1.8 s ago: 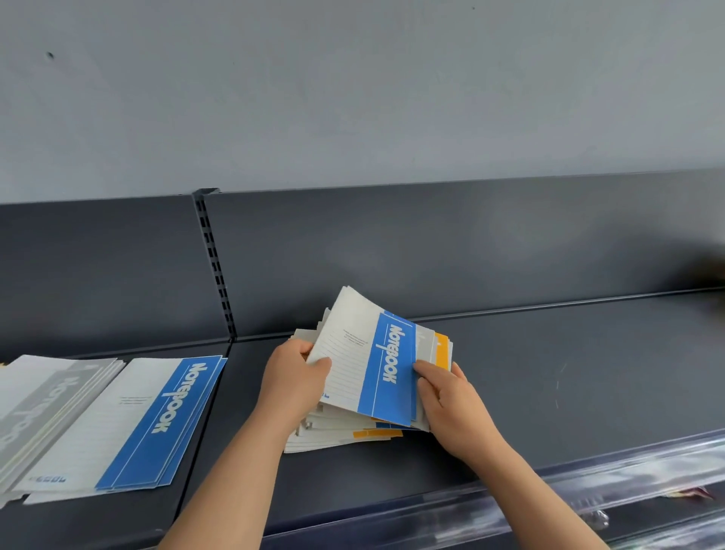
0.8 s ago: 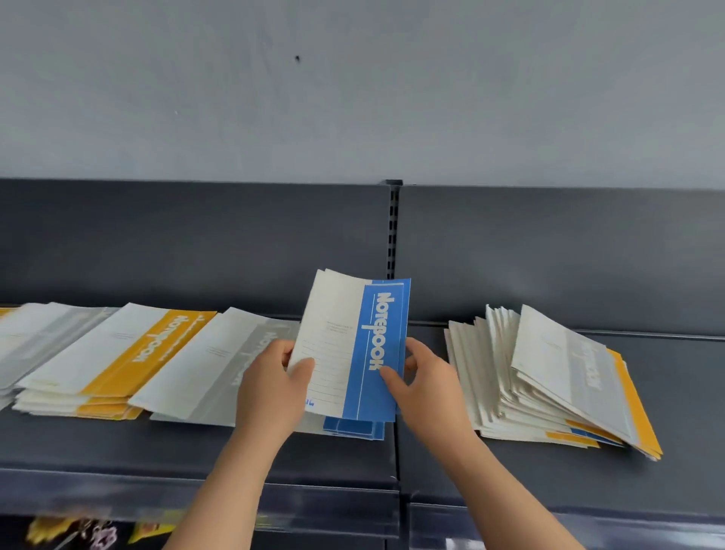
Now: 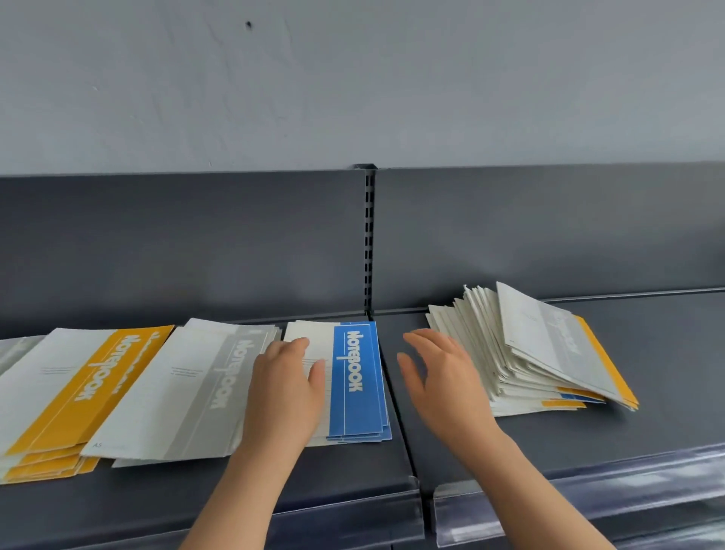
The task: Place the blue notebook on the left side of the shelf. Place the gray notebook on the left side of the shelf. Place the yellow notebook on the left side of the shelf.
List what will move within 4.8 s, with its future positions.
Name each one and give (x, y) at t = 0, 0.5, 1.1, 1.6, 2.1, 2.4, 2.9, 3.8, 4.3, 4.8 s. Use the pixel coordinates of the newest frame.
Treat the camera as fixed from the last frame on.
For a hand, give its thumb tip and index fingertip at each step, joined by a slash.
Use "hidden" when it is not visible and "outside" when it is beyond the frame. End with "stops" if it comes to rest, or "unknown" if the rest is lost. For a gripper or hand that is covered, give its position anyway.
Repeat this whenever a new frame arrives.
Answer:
gray and white notebooks: (553, 338) (525, 336) (500, 340) (484, 324) (339, 349) (250, 360) (235, 379) (186, 378) stops
yellow and white notebooks: (608, 363) (608, 363) (608, 363) (608, 363) (608, 363) (608, 363) (608, 363) (608, 363) (561, 341) (528, 331)
left hand: (316, 352)/(303, 328) (498, 322)/(493, 334) (514, 329)/(516, 325) (501, 331)/(498, 310) (316, 371)/(319, 352) (183, 381)/(193, 350) (153, 386)/(138, 360) (346, 325)/(346, 306) (516, 331)/(520, 346) (498, 331)/(494, 333)
right hand: (401, 353)/(404, 335) (588, 357)/(602, 377) (602, 356)/(595, 374) (577, 335)/(569, 312) (404, 355)/(397, 326) (278, 375)/(279, 341) (237, 390)/(254, 389) (455, 338)/(459, 322) (596, 362)/(597, 383) (605, 354)/(597, 374)

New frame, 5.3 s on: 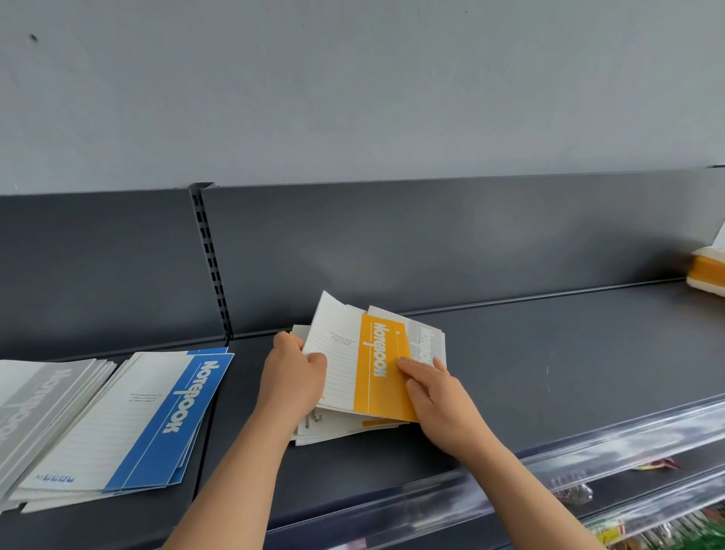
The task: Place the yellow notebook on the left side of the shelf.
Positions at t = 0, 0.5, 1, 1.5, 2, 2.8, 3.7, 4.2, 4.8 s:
yellow and white notebooks: (360, 359) (309, 341) (107, 384) outside outside outside outside stops
left hand: (311, 350)/(306, 352) (262, 352)/(259, 332) outside/(11, 384) outside outside outside outside outside (228, 369)/(243, 348)
right hand: (410, 372)/(393, 358) (346, 356)/(355, 337) (111, 388)/(104, 366) outside outside outside outside outside/(42, 394) (327, 392)/(351, 369)

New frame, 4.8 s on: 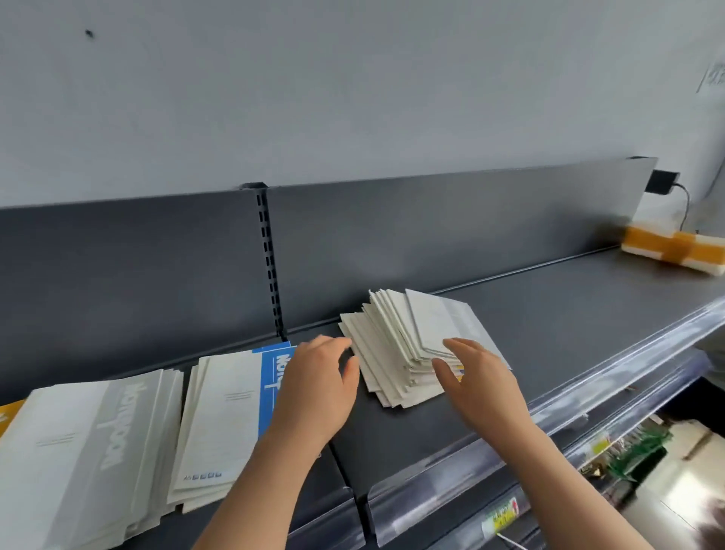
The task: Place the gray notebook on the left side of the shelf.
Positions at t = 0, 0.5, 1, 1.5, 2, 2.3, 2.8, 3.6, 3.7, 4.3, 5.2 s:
gray and white notebooks: (453, 327) (434, 325) (428, 330) (423, 336) (413, 336) (406, 334) (406, 340) (165, 456) (80, 490) outside outside
left hand: (352, 347)/(351, 330) (422, 318)/(412, 335) (408, 335)/(403, 332) (408, 340)/(386, 332) (389, 345)/(382, 341) (381, 346)/(371, 342) (383, 355)/(383, 338) (77, 518)/(96, 467) outside outside outside
right hand: (436, 355)/(441, 336) (467, 337)/(469, 351) (486, 329)/(490, 345) (481, 334)/(463, 337) (478, 335)/(455, 327) (476, 337)/(453, 330) (462, 336)/(467, 350) (223, 425)/(212, 417) (156, 449)/(146, 437) outside outside

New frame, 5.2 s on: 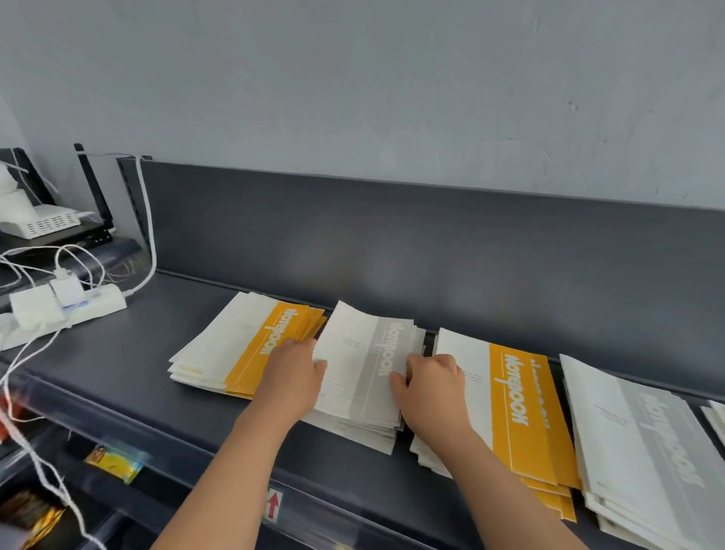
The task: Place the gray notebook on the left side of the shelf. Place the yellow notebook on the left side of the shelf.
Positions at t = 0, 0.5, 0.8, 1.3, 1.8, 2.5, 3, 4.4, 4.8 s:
yellow and white notebooks: outside outside outside outside outside outside outside outside (676, 433)
left hand: (324, 351)/(324, 342) (388, 348)/(385, 321) (517, 393)/(510, 361) outside outside outside outside outside (705, 483)/(700, 443)
right hand: (395, 366)/(406, 381) (455, 373)/(465, 345) (602, 429)/(609, 397) outside outside outside outside outside outside

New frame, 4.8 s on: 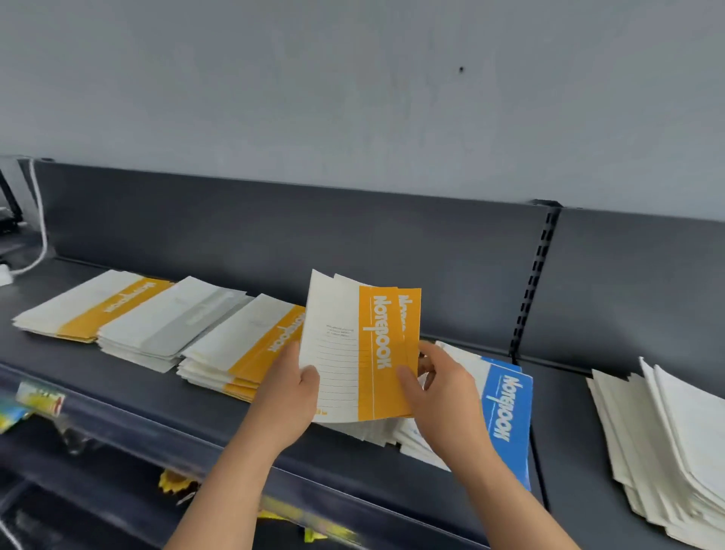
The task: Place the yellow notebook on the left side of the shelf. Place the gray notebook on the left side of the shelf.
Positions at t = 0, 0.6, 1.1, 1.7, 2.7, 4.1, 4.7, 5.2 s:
yellow and white notebooks: (359, 349) (263, 332) (264, 338) stops
gray and white notebook: (693, 431) (693, 431) (693, 431) (693, 431) (656, 439) (363, 350) (201, 328) (167, 307)
left hand: (311, 360)/(326, 340) (222, 320)/(226, 310) (251, 309)/(253, 297) (512, 361)/(518, 357) (648, 420)/(645, 423) (313, 350)/(320, 340) (146, 326)/(153, 319) (123, 302)/(130, 299)
right hand: (402, 359)/(411, 334) (290, 344)/(293, 355) (309, 330)/(317, 317) (627, 399)/(628, 384) outside (401, 362)/(403, 335) (218, 328)/(234, 309) (186, 312)/(195, 305)

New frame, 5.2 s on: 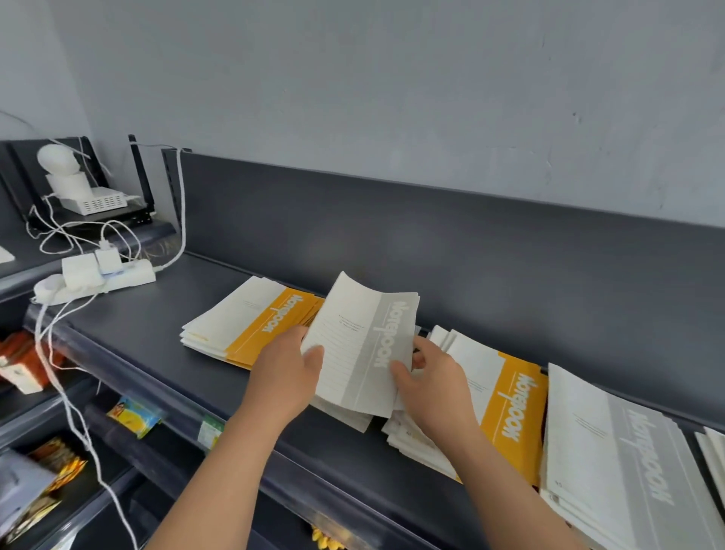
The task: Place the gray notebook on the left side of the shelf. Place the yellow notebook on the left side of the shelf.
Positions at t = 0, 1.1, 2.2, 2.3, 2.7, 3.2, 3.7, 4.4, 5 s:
gray and white notebook: (360, 344) (345, 333) stops
yellow and white notebooks: outside outside outside outside outside outside outside outside (645, 471)
left hand: (320, 336)/(320, 330) (446, 372)/(453, 349) outside outside outside outside outside outside (699, 549)/(717, 506)
right hand: (393, 357)/(396, 346) (523, 418)/(533, 402) outside outside outside outside outside outside outside

